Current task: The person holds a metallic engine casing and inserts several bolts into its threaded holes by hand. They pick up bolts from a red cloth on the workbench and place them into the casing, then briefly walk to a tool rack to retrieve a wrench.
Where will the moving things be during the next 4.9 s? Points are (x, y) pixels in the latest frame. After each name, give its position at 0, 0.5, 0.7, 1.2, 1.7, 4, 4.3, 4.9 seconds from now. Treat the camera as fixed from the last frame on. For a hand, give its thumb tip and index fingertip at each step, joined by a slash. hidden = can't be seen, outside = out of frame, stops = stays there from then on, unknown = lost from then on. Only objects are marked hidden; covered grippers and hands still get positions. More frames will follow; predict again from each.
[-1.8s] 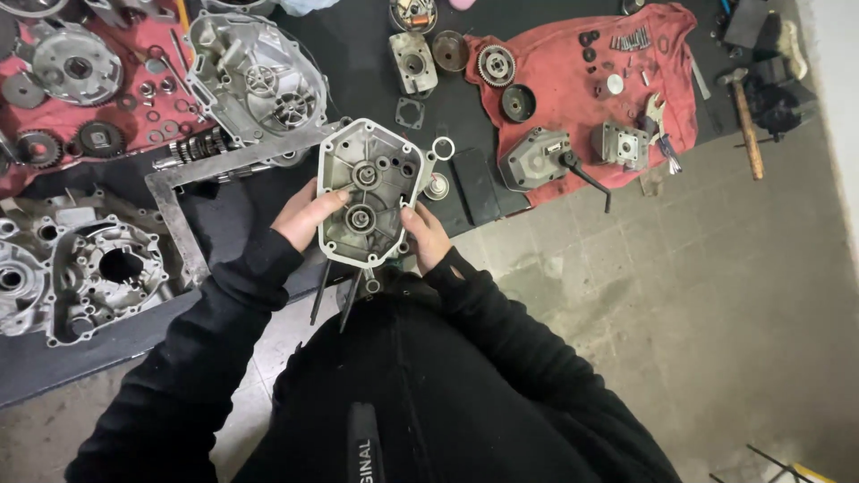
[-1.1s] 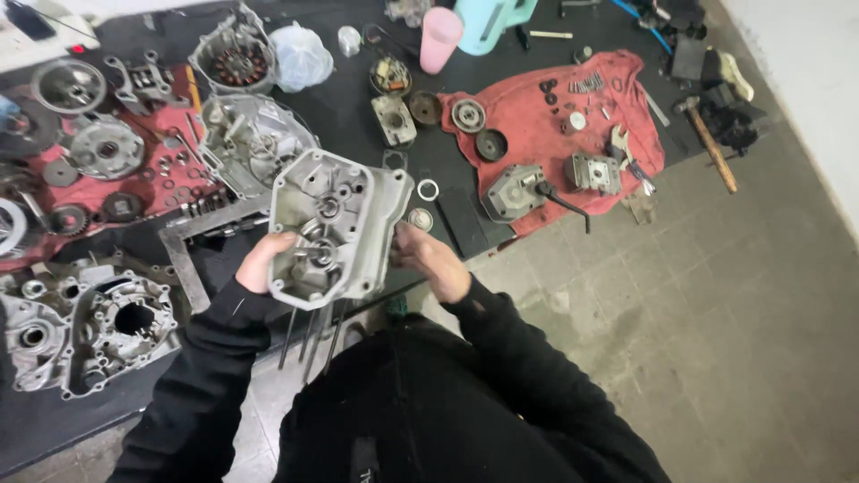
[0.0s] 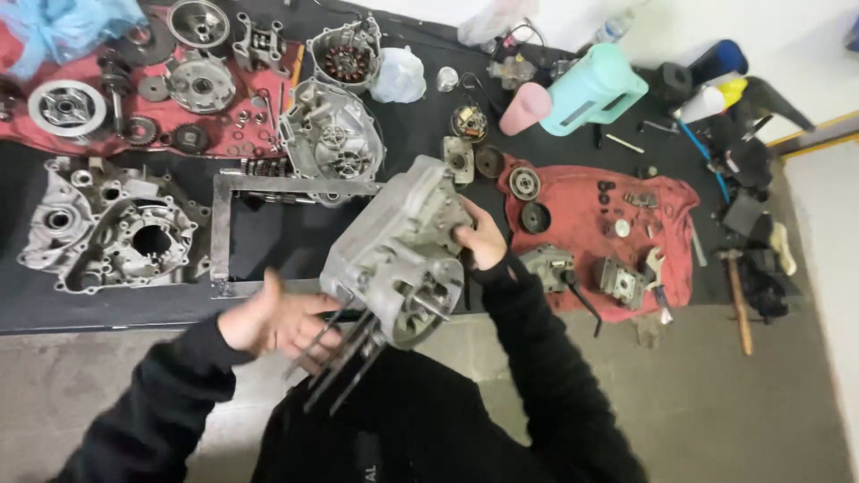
metal engine casing with long studs: (399, 255) (344, 256) (348, 254) (361, 253) (362, 251) hidden hidden hidden
left hand: (276, 259)/(360, 302) (328, 339)/(339, 333) (333, 337)/(339, 328) (345, 322)/(355, 320) (315, 348)/(324, 322) unknown
right hand: (459, 226)/(444, 184) (381, 216)/(375, 201) (380, 221)/(376, 203) (393, 215)/(389, 198) (510, 234)/(523, 198) (651, 228)/(658, 210) (647, 230)/(652, 209) (635, 225)/(641, 209)

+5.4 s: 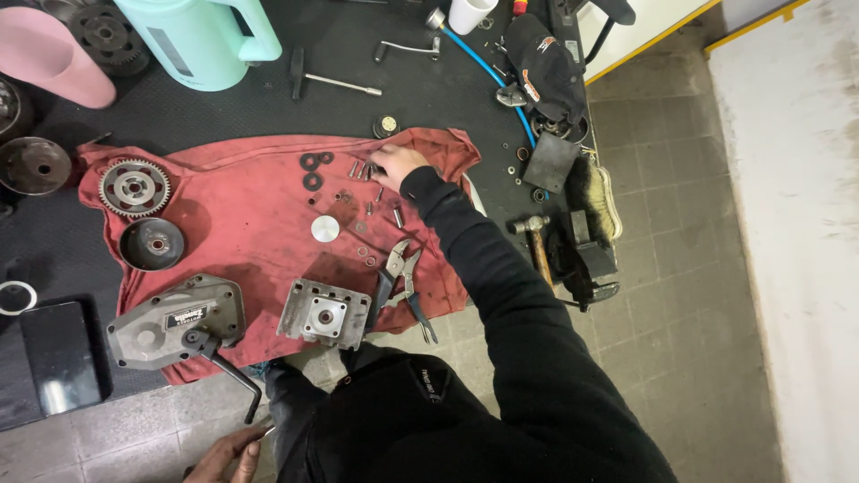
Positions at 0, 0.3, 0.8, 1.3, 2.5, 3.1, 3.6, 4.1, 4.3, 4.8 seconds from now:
handful of steel bolts: (366, 170) (366, 170) (312, 370) (298, 388) (309, 383) (306, 386) (317, 377) (318, 344) (311, 341) (304, 332)
left hand: (254, 443)/(257, 430) (258, 431)/(261, 416) (289, 343)/(330, 347) (280, 359)/(313, 362) (297, 352)/(318, 370) (288, 360)/(308, 373) (294, 356)/(315, 365) (272, 349)/(295, 356) (261, 354)/(285, 361) (224, 363)/(265, 350)
right hand: (373, 175)/(371, 160) (377, 153)/(375, 146) (335, 316)/(323, 298) (379, 181)/(376, 159) (376, 197)/(377, 182) (380, 171)/(377, 160) (345, 171)/(334, 167) (348, 172)/(341, 165) (353, 170)/(346, 162) (277, 326)/(266, 321)

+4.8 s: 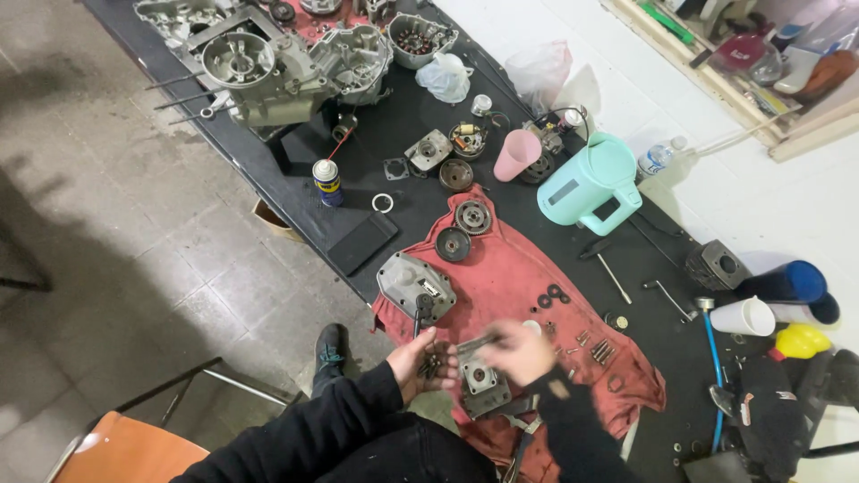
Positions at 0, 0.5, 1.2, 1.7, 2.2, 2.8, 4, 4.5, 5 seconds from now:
handful of steel bolts: (431, 365) (361, 338) (246, 247) (220, 188) (205, 153) (207, 100) (195, 139) (181, 113) (180, 105)
steel bolt: hidden hidden (240, 199) (281, 71) (260, 79) hidden hidden hidden hidden
left hand: (431, 327)/(451, 349) (361, 306)/(375, 320) (256, 216)/(259, 234) (215, 151)/(241, 175) (188, 115)/(232, 140) (162, 51)/(248, 82) (174, 92)/(242, 128) (138, 66)/(222, 95) (134, 57)/(221, 79)
right hand: (486, 349)/(481, 339) (353, 305)/(357, 289) (237, 204)/(241, 195) (287, 74)/(292, 64) (272, 81)/(270, 67) (220, 100)/(219, 68) (282, 50)/(285, 42) (250, 67)/(250, 51) (179, 100)/(179, 69)

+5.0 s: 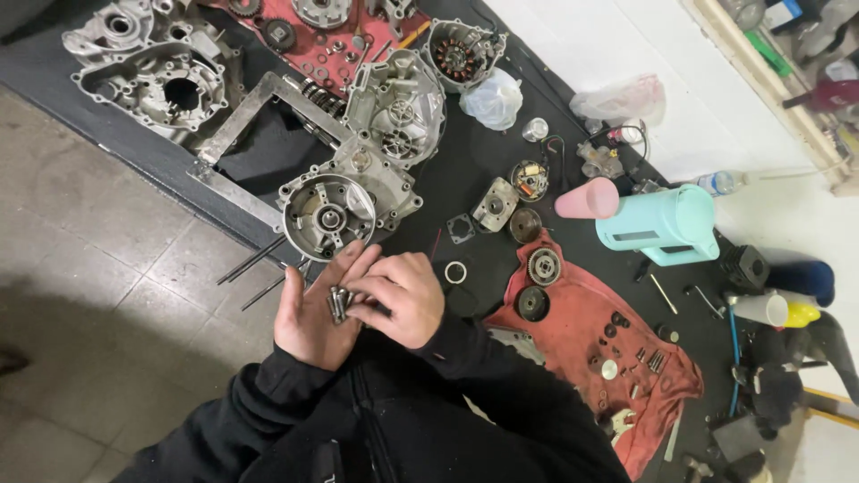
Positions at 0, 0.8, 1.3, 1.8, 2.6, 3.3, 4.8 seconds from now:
handful of steel bolts: (340, 303) (323, 316) (327, 314) (340, 312) (341, 317) (327, 326) (319, 327)
steel bolt: hidden hidden hidden hidden (385, 276) (362, 170) hidden
left hand: (283, 265)/(360, 245) (275, 273)/(348, 268) (276, 274)/(351, 262) (292, 269)/(364, 257) (297, 272)/(362, 274) (285, 285)/(350, 284) (276, 288)/(349, 272)
right hand: (351, 312)/(351, 284) (398, 152)/(403, 144) (409, 175)/(409, 151) (352, 321)/(347, 299) (389, 272)/(394, 265) (375, 177)/(364, 166) (384, 190)/(375, 176)

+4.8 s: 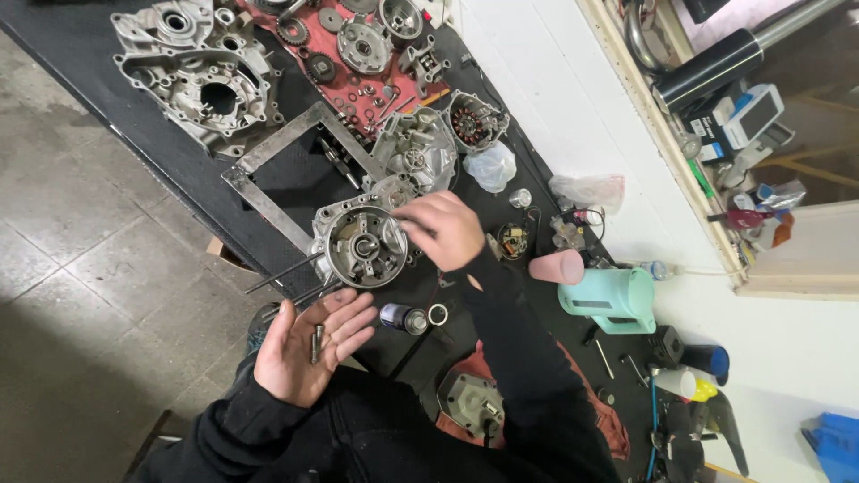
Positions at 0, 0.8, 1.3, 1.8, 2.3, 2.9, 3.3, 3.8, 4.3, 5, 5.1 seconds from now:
handful of steel bolts: (315, 343) (313, 344) (313, 346) (313, 345) (313, 342) (331, 319) (326, 348) (319, 350) (319, 347) (312, 344) (312, 345)
steel bolt: (395, 219) (382, 222) (378, 223) (378, 224) (378, 225) hidden hidden hidden hidden hidden hidden
steel bolt: hidden hidden hidden hidden hidden hidden hidden (405, 261) (390, 251) (385, 249) (384, 247)
left hand: (283, 300)/(351, 295) (284, 300)/(349, 298) (283, 302)/(348, 300) (285, 301)/(349, 301) (286, 299)/(347, 300) (272, 281)/(349, 256) (281, 293)/(356, 279) (286, 298)/(343, 307) (286, 294)/(337, 311) (282, 292)/(330, 310) (281, 292)/(330, 310)
right hand: (405, 225)/(400, 211) (386, 230)/(388, 215) (381, 228)/(387, 215) (383, 229)/(388, 217) (385, 235)/(383, 223) (353, 337)/(352, 306) (340, 347)/(339, 329) (408, 269)/(410, 258) (396, 259)/(395, 245) stops

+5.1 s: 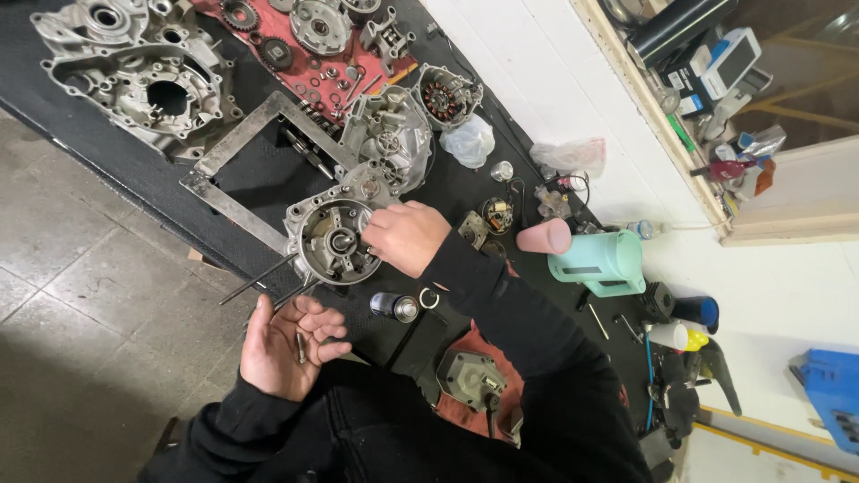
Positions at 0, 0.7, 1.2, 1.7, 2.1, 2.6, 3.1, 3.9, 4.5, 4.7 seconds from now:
handful of steel bolts: (299, 347) (298, 347) (319, 343) hidden hidden hidden hidden hidden hidden hidden
steel bolt: hidden hidden hidden (326, 357) (329, 360) (338, 353) (346, 335) (346, 292) hidden hidden
left hand: (262, 297)/(315, 311) (256, 298)/(310, 309) (263, 301)/(321, 313) (277, 327)/(327, 344) (281, 334)/(336, 347) (308, 336)/(351, 339) (335, 337)/(352, 326) (334, 343)/(349, 341) stops
right hand: (379, 253)/(378, 243) (395, 262)/(377, 257) (330, 373)/(326, 354) (339, 375)/(335, 363) (342, 386)/(333, 378) (348, 370)/(347, 361) (359, 351)/(359, 340) (352, 298)/(353, 289) (363, 284)/(359, 275) (399, 281)/(390, 265)

